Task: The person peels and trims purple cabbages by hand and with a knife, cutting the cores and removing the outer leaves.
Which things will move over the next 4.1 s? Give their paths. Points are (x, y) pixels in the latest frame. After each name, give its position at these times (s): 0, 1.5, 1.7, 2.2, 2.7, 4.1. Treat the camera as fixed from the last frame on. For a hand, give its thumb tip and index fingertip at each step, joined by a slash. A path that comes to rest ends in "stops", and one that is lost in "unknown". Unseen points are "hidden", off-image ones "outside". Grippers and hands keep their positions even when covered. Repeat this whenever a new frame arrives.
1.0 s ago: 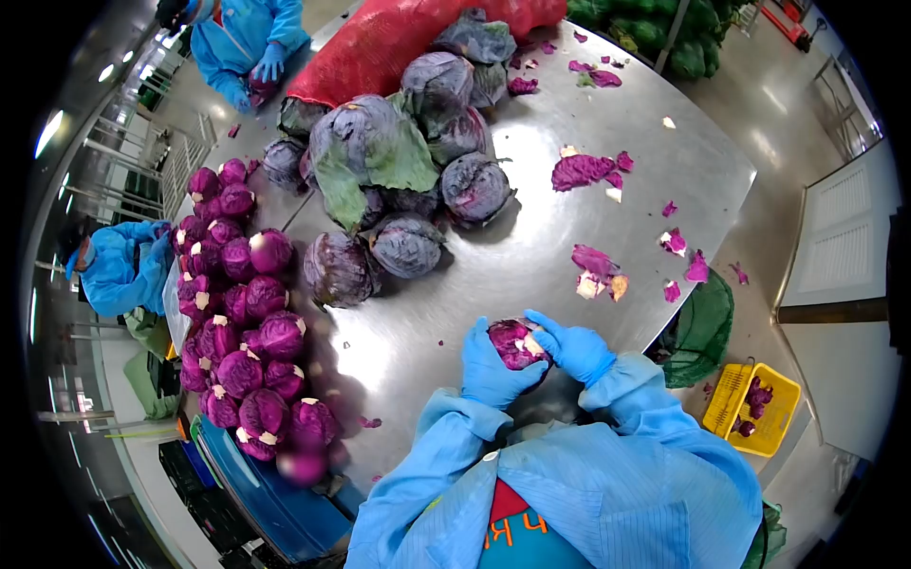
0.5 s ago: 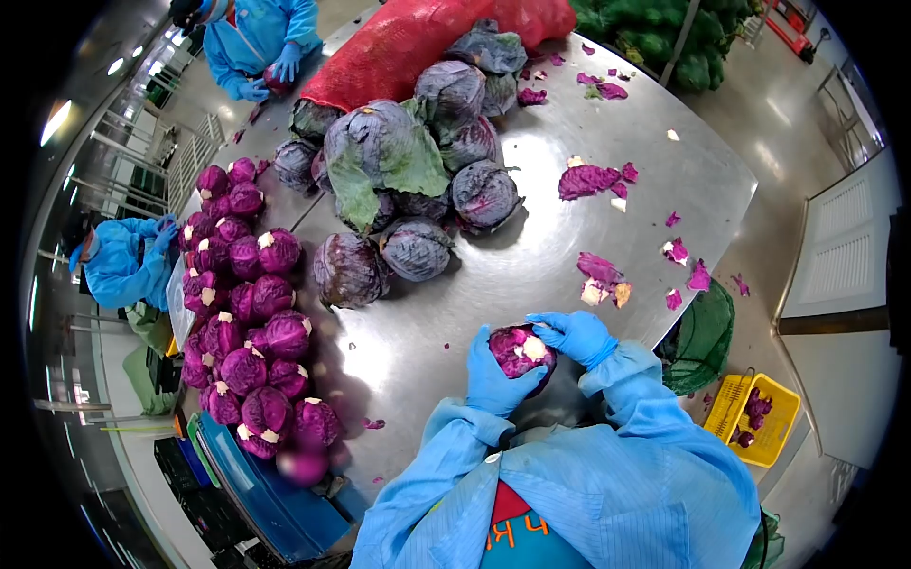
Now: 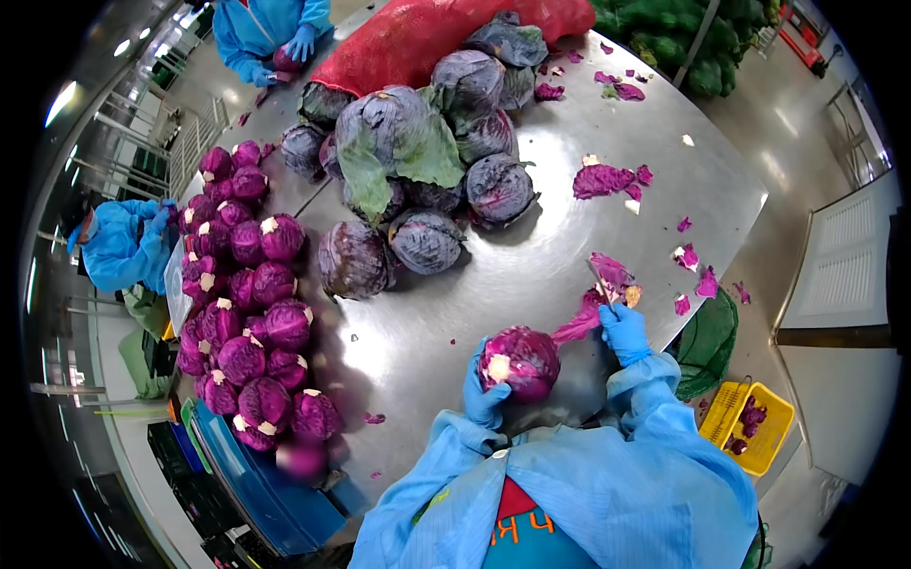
purple cabbage: (520, 363) (501, 353) (505, 353) (505, 345) (502, 349) (509, 334)
small knife: (602, 287) (497, 323) (502, 315) (636, 240) (679, 272) (500, 317)
bunch of cabbage leaf scraps: (613, 277) (613, 277) (613, 277) (613, 277) (677, 321) hidden
torn purple cabbage leaf: (579, 320) (667, 291) (667, 291) (667, 291) hidden hidden
left hand: (507, 388)/(491, 341) (510, 381)/(477, 319) (514, 373)/(479, 316) (507, 352)/(479, 298) (516, 384)/(468, 324) (532, 353)/(477, 308)
right hand: (599, 308)/(598, 317) (504, 341)/(499, 326) (505, 330)/(508, 322) (631, 274)/(632, 253) (659, 266)/(656, 268) (516, 324)/(538, 330)

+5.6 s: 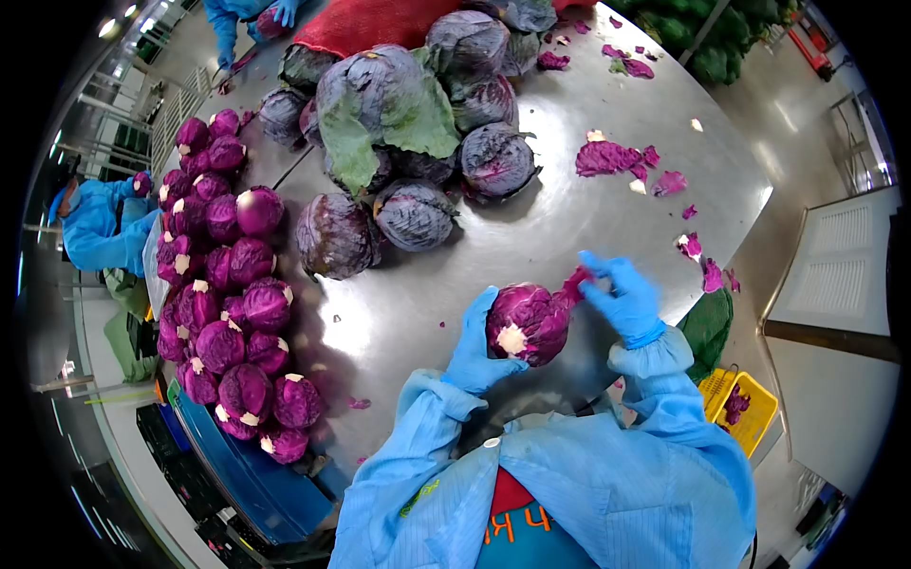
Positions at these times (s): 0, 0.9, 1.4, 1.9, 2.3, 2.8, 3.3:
purple cabbage: (528, 324) (549, 311) (548, 304) (550, 307) (543, 304) (537, 321) (537, 318)
small knife: hidden (564, 298) (582, 309) (598, 319) (610, 326) (587, 309) (552, 300)
narrow purple cabbage leaf strip: (576, 283) (627, 273) stops
broad purple cabbage leaf: hidden hidden hidden hidden (593, 322) (673, 267) (673, 267)
left hand: (526, 367)/(492, 293) (557, 354)/(525, 270) (567, 342)/(507, 277) (573, 338)/(508, 290) (564, 340)/(504, 275) (541, 366)/(502, 284) (544, 355)/(513, 277)
right hand: (583, 291)/(587, 258) (584, 333)/(589, 315) (605, 317)/(628, 282) (565, 339)/(584, 287) (594, 330)/(600, 318) (572, 329)/(562, 299) (570, 330)/(568, 312)

